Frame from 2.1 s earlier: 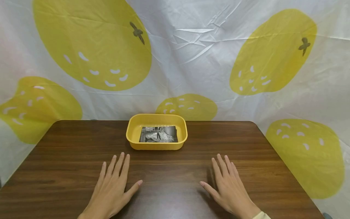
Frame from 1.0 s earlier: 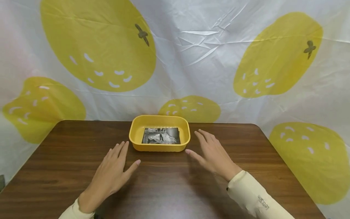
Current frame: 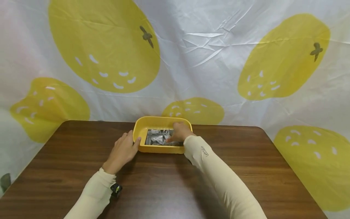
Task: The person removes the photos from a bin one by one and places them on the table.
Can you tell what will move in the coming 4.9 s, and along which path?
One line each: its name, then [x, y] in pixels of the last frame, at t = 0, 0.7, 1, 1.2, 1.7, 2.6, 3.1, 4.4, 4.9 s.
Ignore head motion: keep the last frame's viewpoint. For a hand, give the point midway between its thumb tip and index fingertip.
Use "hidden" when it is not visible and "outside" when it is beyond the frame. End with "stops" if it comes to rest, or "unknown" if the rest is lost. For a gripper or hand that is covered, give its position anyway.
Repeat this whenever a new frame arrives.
black-and-white photo of a woman in a wide white gown: [164, 137] [163, 138] [163, 137] [164, 136] [170, 131] [172, 159] [169, 175] stops
right hand: [171, 134] [172, 137] [175, 132] [178, 129] [181, 121] [185, 147] [183, 163] [181, 137] [172, 137]

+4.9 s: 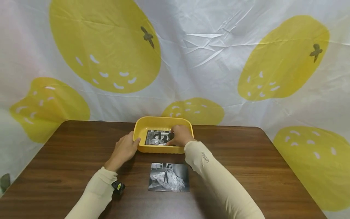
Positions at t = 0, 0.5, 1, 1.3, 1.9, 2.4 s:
black-and-white photo of people at a bedside: [164, 137] [163, 138] [164, 136] [164, 136] [170, 131] [188, 135]
right hand: [172, 137] [173, 139] [175, 133] [176, 130] [182, 121] [198, 125]

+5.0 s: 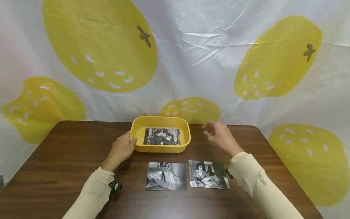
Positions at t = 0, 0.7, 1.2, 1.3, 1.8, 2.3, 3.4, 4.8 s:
black-and-white photo of a couple in dark clothes: [162, 136] [162, 136] [161, 137] [161, 136] [160, 137] [161, 137] [166, 131] [248, 167]
right hand: [204, 130] [173, 131] [169, 138] [169, 139] [169, 137] [170, 133] [178, 119] [252, 155]

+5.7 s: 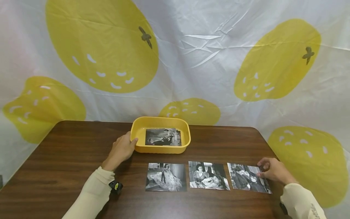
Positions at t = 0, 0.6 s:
right hand: [254, 166] [233, 142]

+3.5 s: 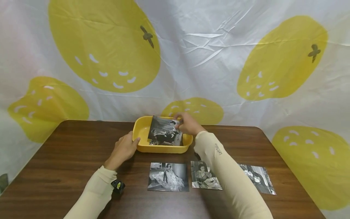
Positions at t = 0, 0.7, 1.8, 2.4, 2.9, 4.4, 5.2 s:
black-and-white portrait photo of figures by curtains: [165, 130] [190, 121] [205, 139] [206, 143] stops
black-and-white portrait photo of a flared pleated dress: [156, 143] [156, 143] [156, 143] [156, 143] [156, 143] [162, 135] [162, 135]
right hand: [178, 124] [203, 118] [215, 140] [214, 147] [214, 144] [173, 138] [174, 133]

